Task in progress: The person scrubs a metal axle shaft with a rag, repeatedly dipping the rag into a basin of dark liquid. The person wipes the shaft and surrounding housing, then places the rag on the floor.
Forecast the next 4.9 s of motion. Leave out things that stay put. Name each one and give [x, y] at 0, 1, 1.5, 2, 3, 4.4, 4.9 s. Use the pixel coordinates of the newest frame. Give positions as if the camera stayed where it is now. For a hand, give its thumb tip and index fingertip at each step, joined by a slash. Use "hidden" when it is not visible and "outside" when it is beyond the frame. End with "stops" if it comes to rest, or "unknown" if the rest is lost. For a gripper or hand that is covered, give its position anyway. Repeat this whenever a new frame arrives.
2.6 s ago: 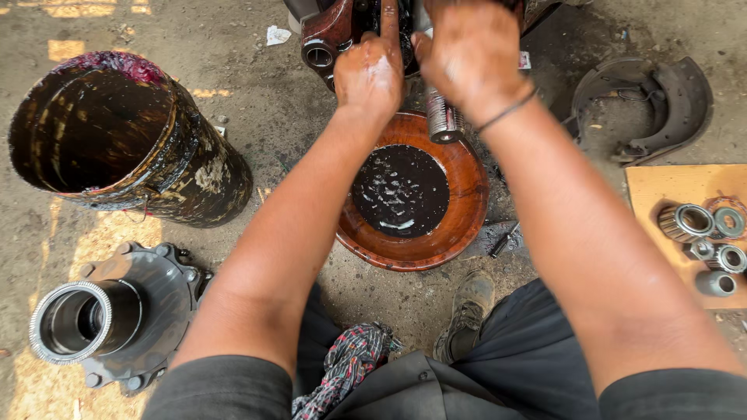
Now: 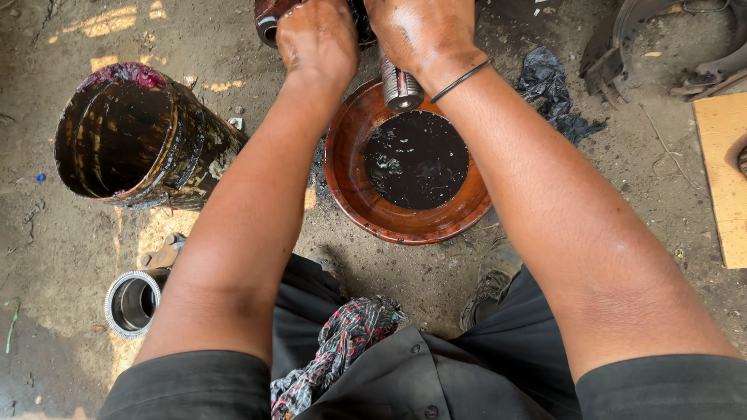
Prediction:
dark wet scrubbing rag: hidden hidden hidden hidden [429, 193] [417, 117] [401, 94]
left hand: [338, 24]/[336, 22] [379, 78]/[370, 34] [389, 81]/[374, 72] [448, 53]/[440, 39] [393, 190]/[389, 185] [422, 114]/[415, 95] [408, 109]/[399, 100]

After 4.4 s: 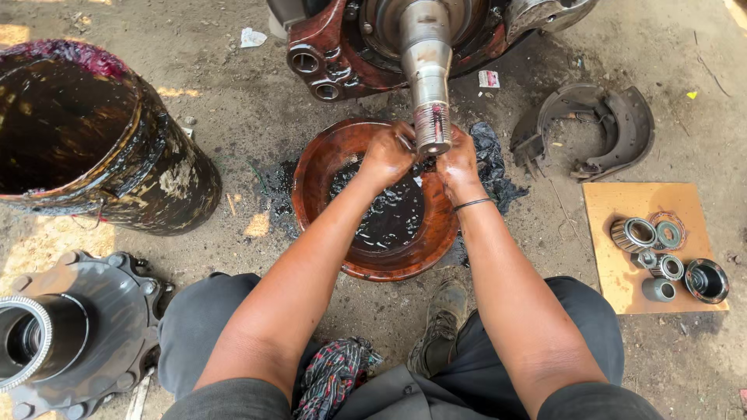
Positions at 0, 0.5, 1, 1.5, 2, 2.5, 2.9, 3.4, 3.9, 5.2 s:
dark wet scrubbing rag: [418, 154] [406, 131] [482, 65] [451, 12] [469, 26] [467, 35] [466, 41] [461, 47] hidden [397, 79]
left hand: [425, 152]/[418, 135] [408, 146]/[394, 137] [405, 110]/[409, 112] [440, 84]/[392, 56] [456, 97]/[394, 55] [454, 96]/[398, 57] [452, 97]/[395, 58] [450, 98]/[394, 64] [461, 104]/[403, 62] [442, 101]/[384, 74]
right hand: [431, 132]/[426, 124] [408, 152]/[413, 142] [471, 78]/[499, 63] [445, 13]/[463, 11] [457, 41]/[468, 13] [453, 78]/[445, 64] [458, 66]/[467, 44] [474, 54]/[472, 31] [449, 90]/[422, 83] [438, 106]/[400, 87]

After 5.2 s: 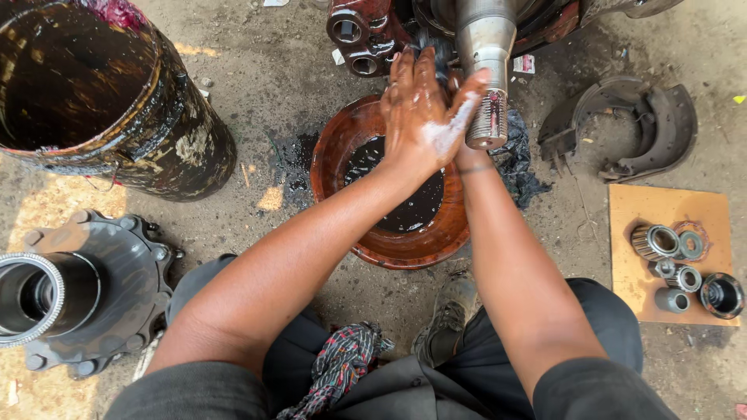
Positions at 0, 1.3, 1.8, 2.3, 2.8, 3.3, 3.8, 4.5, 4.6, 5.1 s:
dark wet scrubbing rag: [434, 54] [433, 35] [437, 43] [440, 50] [436, 59] [444, 104] [446, 104] [437, 25] [424, 29] [457, 48]
left hand: [485, 83]/[422, 47] [438, 76]/[418, 37] [435, 80]/[419, 50] [427, 75]/[411, 45] [419, 96]/[402, 47] [438, 96]/[442, 88] [423, 113]/[422, 98] [417, 66]/[407, 14] [415, 58]/[405, 11] [455, 84]/[449, 46]
right hand: [476, 88]/[435, 63] [430, 65]/[441, 26] [537, 35]/[544, 38] [435, 71]/[463, 29] [447, 92]/[443, 56] [458, 108]/[474, 102] [447, 114]/[461, 98] [421, 56]/[431, 38] [420, 48]/[427, 30] [488, 63]/[493, 58]

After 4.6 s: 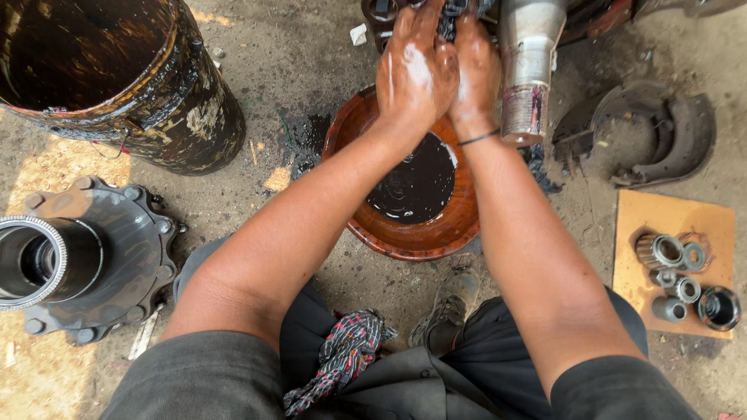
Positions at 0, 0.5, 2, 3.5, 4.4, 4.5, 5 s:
dark wet scrubbing rag: [451, 18] [480, 41] [556, 31] hidden [410, 152] [418, 136] [557, 68]
left hand: [439, 47]/outside [478, 79]/[474, 37] [456, 103]/[466, 43] [428, 144]/[414, 142] [409, 159]/[403, 145] [420, 141]/[420, 131] [437, 106]/[441, 101]
right hand: [443, 38]/[452, 19] [512, 59]/[517, 54] [621, 42]/[611, 54] [398, 209]/[401, 199] [412, 167]/[409, 166] [425, 152]/[428, 151] [538, 83]/[574, 76]

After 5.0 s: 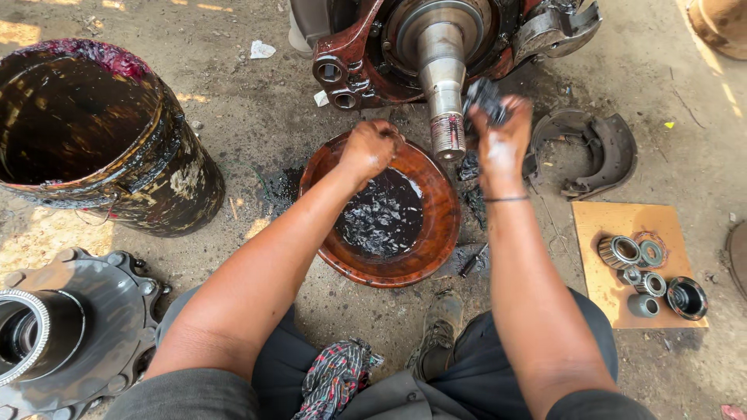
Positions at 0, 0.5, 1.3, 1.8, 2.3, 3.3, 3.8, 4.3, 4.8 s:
dark wet scrubbing rag: [486, 103] [438, 15] [482, 51] [435, 17] [489, 55] [487, 57] [486, 57] [408, 92] [395, 78]
left hand: [398, 143]/[400, 139] [404, 123]/[404, 114] [433, 113]/[416, 97] [448, 137]/[404, 100] [460, 129]/[418, 94] [456, 134]/[416, 97] [456, 135]/[413, 97] [449, 133]/[399, 143] [387, 94]/[360, 80]
right hand: [474, 115]/[500, 107] [432, 33]/[451, 7] [422, 66]/[476, 46] [401, 50]/[450, 2] [473, 67]/[477, 57] [445, 108]/[424, 106] [518, 79]/[493, 66] [453, 112]/[430, 96] [398, 79]/[390, 75]

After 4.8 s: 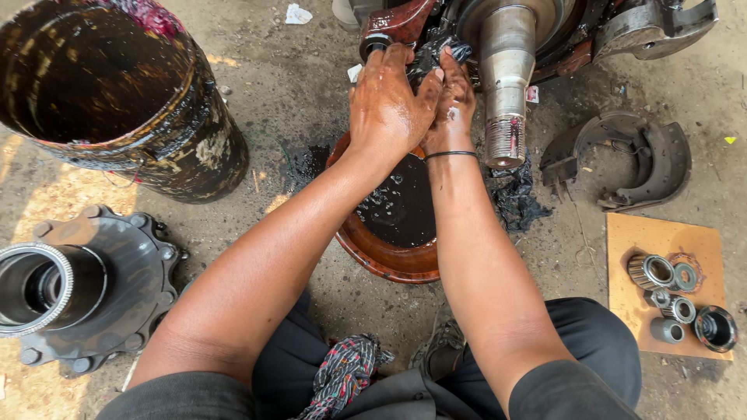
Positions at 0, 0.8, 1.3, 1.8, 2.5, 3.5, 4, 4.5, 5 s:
dark wet scrubbing rag: [441, 55] [405, 211] [402, 232] [399, 254] [392, 190] [526, 90] [528, 69] [530, 49] [491, 35]
left hand: [435, 76]/[406, 55] [423, 155]/[406, 144] [420, 183]/[404, 178] [414, 195]/[406, 189] [407, 164]/[400, 166] [435, 113]/[422, 128] [430, 110]/[430, 114] [465, 117]/[454, 72] [466, 96]/[458, 21]
right hand: [445, 57]/[437, 51] [413, 206]/[413, 198] [391, 242]/[391, 241] [377, 237]/[376, 240] [405, 186]/[399, 179] [516, 106]/[526, 96] [445, 75]/[446, 48] [528, 75]/[521, 76] [503, 57]/[511, 19]

